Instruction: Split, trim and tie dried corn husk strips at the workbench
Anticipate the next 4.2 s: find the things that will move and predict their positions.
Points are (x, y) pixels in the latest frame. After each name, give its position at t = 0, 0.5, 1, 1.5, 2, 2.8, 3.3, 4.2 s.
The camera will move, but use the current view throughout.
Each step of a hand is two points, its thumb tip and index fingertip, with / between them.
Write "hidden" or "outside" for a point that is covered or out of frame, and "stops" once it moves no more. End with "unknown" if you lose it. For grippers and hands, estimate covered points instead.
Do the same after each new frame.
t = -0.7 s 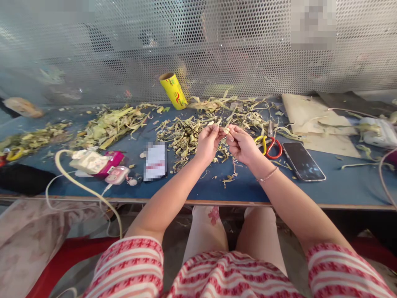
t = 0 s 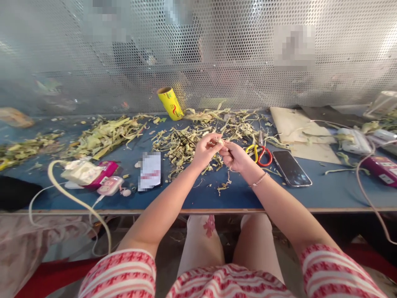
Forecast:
scissors with red and yellow handles: (259, 150) (259, 150) (259, 150) (259, 150) (259, 150) (258, 150) (264, 147) (232, 152)
small corn husk strip: (221, 142) (219, 141) (219, 139) (220, 140) (220, 141) (210, 135) (207, 136) (209, 139)
left hand: (223, 144)/(221, 137) (222, 142)/(221, 139) (219, 140)/(220, 137) (220, 141)/(218, 138) (220, 142)/(219, 140) (212, 136)/(206, 135) (208, 135)/(204, 133) (210, 143)/(210, 139)
right hand: (219, 142)/(223, 143) (219, 138)/(224, 144) (219, 137)/(223, 143) (219, 136)/(222, 144) (217, 137)/(221, 145) (252, 156)/(258, 146) (260, 146)/(267, 134) (224, 158)/(227, 151)

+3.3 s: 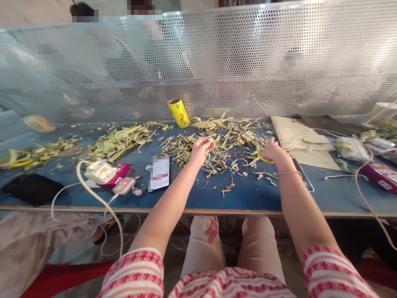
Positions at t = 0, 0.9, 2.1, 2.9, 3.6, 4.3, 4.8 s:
scissors with red and yellow handles: (265, 153) (236, 157) (239, 155) (242, 156) (243, 154) (241, 154) (237, 158)
small corn husk strip: (212, 142) (214, 145) (210, 141) (214, 140) (214, 144) (216, 146) (217, 151)
left hand: (213, 141)/(210, 139) (215, 149)/(215, 145) (209, 141)/(205, 140) (215, 146)/(212, 141) (214, 147)/(216, 145) (216, 149)/(219, 146) (219, 154)/(219, 151)
right hand: (262, 153)/(269, 141) (228, 162)/(231, 156) (234, 161)/(236, 155) (234, 162)/(236, 156) (238, 158)/(235, 154) (239, 158)/(235, 156) (237, 159)/(232, 158)

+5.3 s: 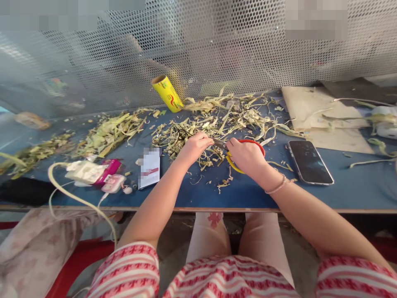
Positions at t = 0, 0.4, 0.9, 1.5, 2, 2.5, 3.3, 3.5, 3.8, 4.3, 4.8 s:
scissors with red and yellow handles: (233, 151) (234, 151) (234, 151) (233, 150) (245, 144) (253, 148) stops
small corn husk strip: (212, 141) (212, 142) (213, 142) (213, 141) (211, 138) (220, 142) stops
left hand: (213, 144)/(214, 144) (212, 145)/(214, 145) (213, 146)/(214, 145) (212, 146)/(214, 145) (212, 141)/(214, 140) (220, 146)/(222, 142) (222, 144)/(222, 139) (222, 143)/(222, 139) (222, 145)/(221, 138) (222, 145)/(221, 141) (220, 142)/(218, 139)
right hand: (233, 152)/(233, 148) (233, 153)/(232, 148) (230, 156)/(231, 146) (230, 153)/(230, 146) (247, 148)/(245, 142) (221, 144)/(222, 141) (220, 143)/(225, 142) (219, 142)/(226, 141) (219, 141)/(226, 142) (221, 142)/(225, 142) (225, 144)/(212, 140)

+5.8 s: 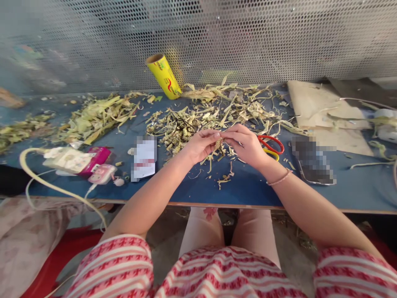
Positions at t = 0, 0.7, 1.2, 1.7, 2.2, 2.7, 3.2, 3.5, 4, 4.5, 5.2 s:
small corn husk strip: (220, 139) (221, 140) (222, 139) (223, 139) (222, 143) (224, 141) (226, 140) (225, 139) (230, 142) (227, 143) (218, 135)
left hand: (222, 135)/(219, 134) (224, 136)/(220, 136) (222, 136)/(219, 133) (224, 139)/(220, 135) (224, 145)/(214, 137) (225, 135)/(220, 136) (226, 143)/(224, 139) (220, 137)/(224, 136) (231, 150)/(228, 141) (230, 146)/(228, 142) (219, 136)/(220, 143)
right hand: (227, 138)/(216, 136) (227, 139)/(219, 140) (229, 137)/(220, 138) (228, 139)/(221, 139) (228, 143)/(221, 146) (232, 140)/(224, 143) (233, 136)/(227, 141) (233, 135)/(228, 140) (232, 135)/(230, 138) (231, 135)/(228, 138) (221, 142)/(216, 134)

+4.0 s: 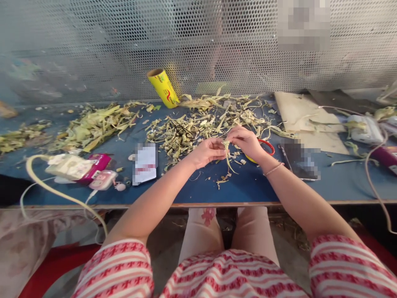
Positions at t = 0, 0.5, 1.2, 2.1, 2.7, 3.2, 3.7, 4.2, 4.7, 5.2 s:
small corn husk strip: (226, 145) (224, 146) (215, 139) hidden hidden hidden hidden hidden hidden hidden
left hand: (228, 152)/(225, 144) (227, 148)/(224, 145) (216, 140)/(218, 146) (171, 132)/(171, 134) (217, 131)/(216, 126) (218, 114)/(219, 114) (210, 118)/(213, 119) (211, 112)/(214, 115) (219, 131)/(217, 132) (215, 127)/(213, 130)
right hand: (228, 139)/(226, 142) (227, 139)/(225, 142) (219, 146)/(213, 139) (246, 123)/(241, 118) (237, 136)/(233, 133) (233, 134)/(230, 138) (233, 130)/(234, 124) (253, 115)/(254, 121) (250, 120)/(254, 119) (252, 120)/(255, 116)

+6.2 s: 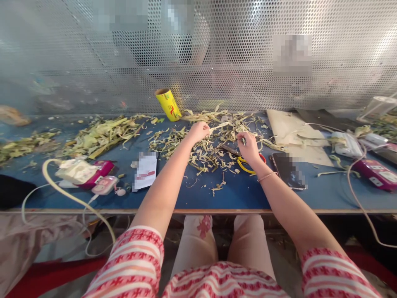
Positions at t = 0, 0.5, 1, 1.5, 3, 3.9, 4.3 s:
long pale corn husk strip: (218, 127) (213, 129) (213, 134) (215, 136) hidden (255, 127) (248, 109)
left hand: (208, 131)/(210, 133) (201, 129)/(207, 130) (198, 127)/(202, 128) (198, 134)/(201, 129) (182, 121)/(184, 115) (194, 119)/(196, 121) (179, 131)/(181, 134)
right hand: (240, 142)/(236, 138) (234, 141)/(235, 128) (232, 141)/(229, 141) (233, 140)/(230, 142) unknown

